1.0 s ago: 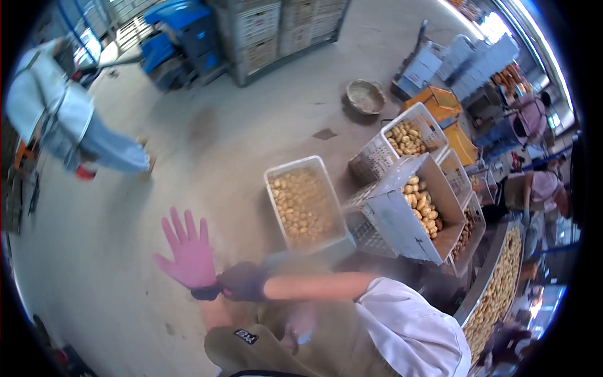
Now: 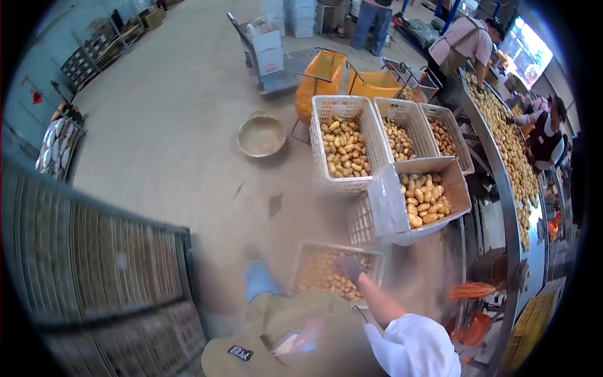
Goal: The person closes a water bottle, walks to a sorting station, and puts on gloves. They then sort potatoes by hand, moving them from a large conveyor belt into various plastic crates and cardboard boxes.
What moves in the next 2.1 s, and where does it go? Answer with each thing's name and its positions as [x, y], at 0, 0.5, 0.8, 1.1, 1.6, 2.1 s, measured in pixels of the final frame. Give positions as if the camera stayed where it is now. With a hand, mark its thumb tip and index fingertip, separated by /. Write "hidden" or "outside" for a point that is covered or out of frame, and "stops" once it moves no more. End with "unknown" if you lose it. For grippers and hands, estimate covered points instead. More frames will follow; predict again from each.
left hand: [233, 319]/[238, 321] [194, 217]/[195, 222] [218, 153]/[219, 157] [241, 132]/[240, 137] [265, 119]/[265, 120] [320, 105]/[318, 106]
right hand: [334, 267]/[335, 268] [324, 199]/[325, 201] [340, 207]/[336, 206] [347, 182]/[353, 190] [347, 178]/[343, 186] [364, 172]/[362, 177]

